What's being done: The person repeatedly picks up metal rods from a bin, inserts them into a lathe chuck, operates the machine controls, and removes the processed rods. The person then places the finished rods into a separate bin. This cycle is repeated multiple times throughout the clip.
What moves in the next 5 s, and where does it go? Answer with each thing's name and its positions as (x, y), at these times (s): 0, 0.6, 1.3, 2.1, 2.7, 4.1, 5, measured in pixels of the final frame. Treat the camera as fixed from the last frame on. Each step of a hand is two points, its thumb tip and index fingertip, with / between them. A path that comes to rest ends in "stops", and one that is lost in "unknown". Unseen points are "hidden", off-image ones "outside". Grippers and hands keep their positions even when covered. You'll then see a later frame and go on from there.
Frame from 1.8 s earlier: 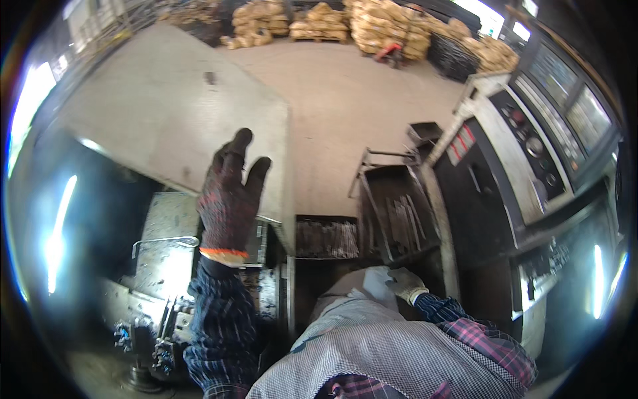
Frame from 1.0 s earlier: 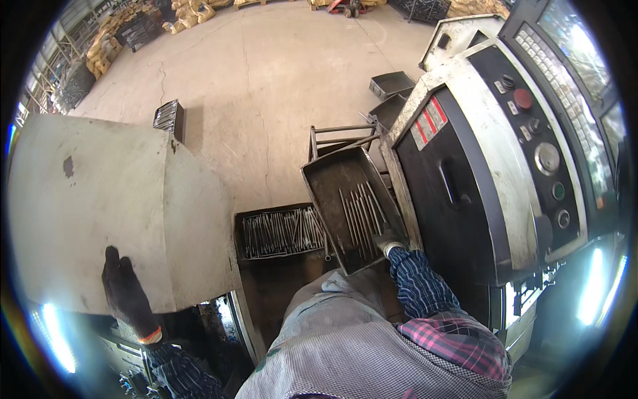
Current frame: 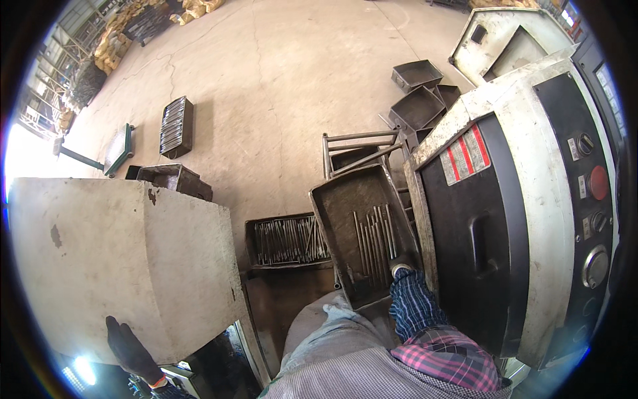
dull steel rod: hidden hidden hidden (424, 275) (426, 356) (507, 364) (548, 324)
left hand: (120, 328)/(107, 319) (123, 330)/(111, 323) (129, 325)/(117, 321) (125, 321)/(111, 313) (172, 316)/(157, 303) (531, 348)/(542, 347) (529, 350)/(539, 352)
right hand: (394, 260)/(399, 260) (381, 266)/(388, 268) (379, 261)/(383, 264) (383, 292)/(378, 293) (414, 371)/(411, 366) (493, 377)/(497, 372) (538, 336)/(540, 334)

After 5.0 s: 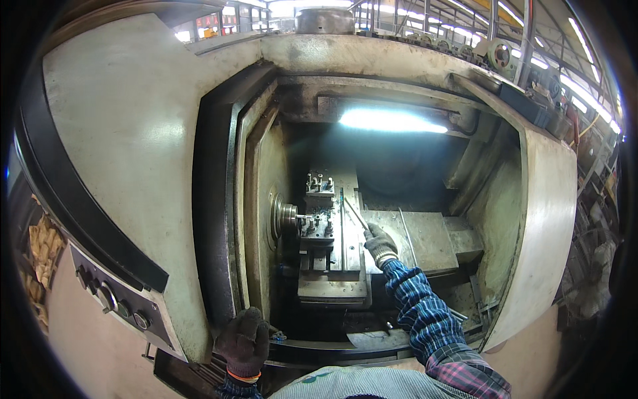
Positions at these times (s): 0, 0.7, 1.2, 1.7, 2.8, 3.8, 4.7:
dull steel rod: (357, 215) (374, 248) (374, 243) (393, 237) (395, 293) (398, 317) (310, 218)
steel rod with shiny machined end: (302, 216) (302, 216) (302, 216) (302, 216) (302, 216) (396, 199) (120, 328)
left hand: (261, 322)/(257, 316) (259, 324)/(256, 314) (259, 324)/(255, 316) (258, 329)/(253, 319) (382, 236)/(373, 222) (384, 199)/(391, 188) (120, 316)/(110, 302)
right hand: (366, 231)/(369, 224) (383, 261)/(386, 253) (388, 256)/(388, 251) (389, 247)/(381, 250) (404, 313)/(404, 309) (405, 336)/(406, 334) (327, 219)/(333, 218)

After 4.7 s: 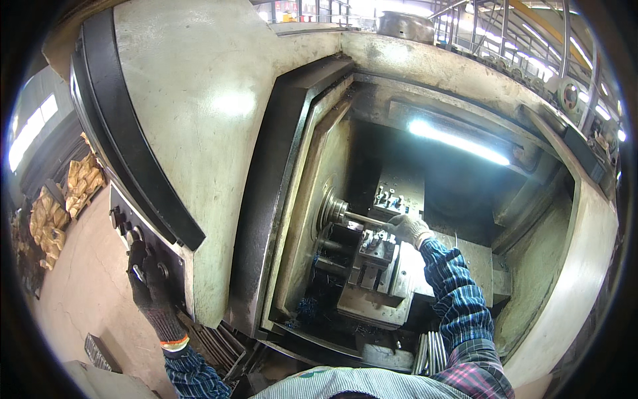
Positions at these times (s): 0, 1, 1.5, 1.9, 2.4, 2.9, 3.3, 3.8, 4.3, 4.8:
dull steel rod: (368, 220) (350, 215) hidden hidden hidden hidden hidden hidden hidden hidden
steel rod with shiny machined end: (139, 272) (147, 284) (181, 284) (175, 283) (221, 370) outside hidden hidden hidden hidden
left hand: (144, 261)/(138, 244) (152, 266)/(141, 254) (181, 277)/(168, 259) (191, 280)/(170, 251) (236, 351)/(219, 336) outside unknown
right hand: (384, 226)/(390, 227) (345, 229)/(355, 213) (350, 228)/(354, 205) (341, 213)/(353, 185) (339, 209)/(351, 182) (240, 338)/(232, 312) outside unknown

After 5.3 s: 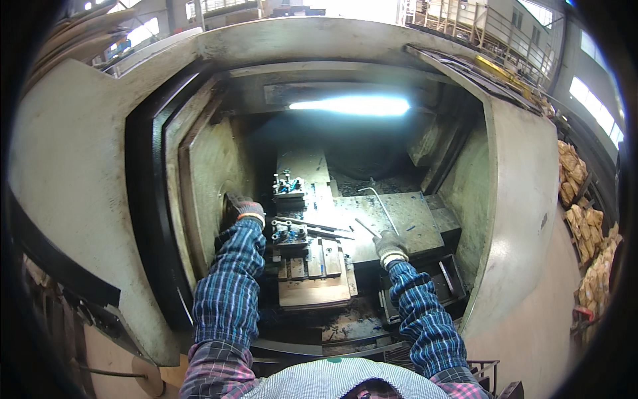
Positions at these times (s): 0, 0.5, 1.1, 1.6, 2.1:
steel rod with shiny machined end: (368, 229) (375, 293) (363, 260) (321, 215) (268, 214)
machined steel rod: (269, 216) (288, 214) (313, 220) (313, 220) hidden
left hand: (256, 211)/(248, 203) (331, 213)/(330, 211) (304, 250)/(296, 220) (95, 343)/(78, 336) (108, 342)/(90, 336)
right hand: (374, 239)/(383, 239) (390, 306)/(396, 304) (383, 266)/(389, 262) (349, 225)/(353, 216) (291, 214)/(293, 209)

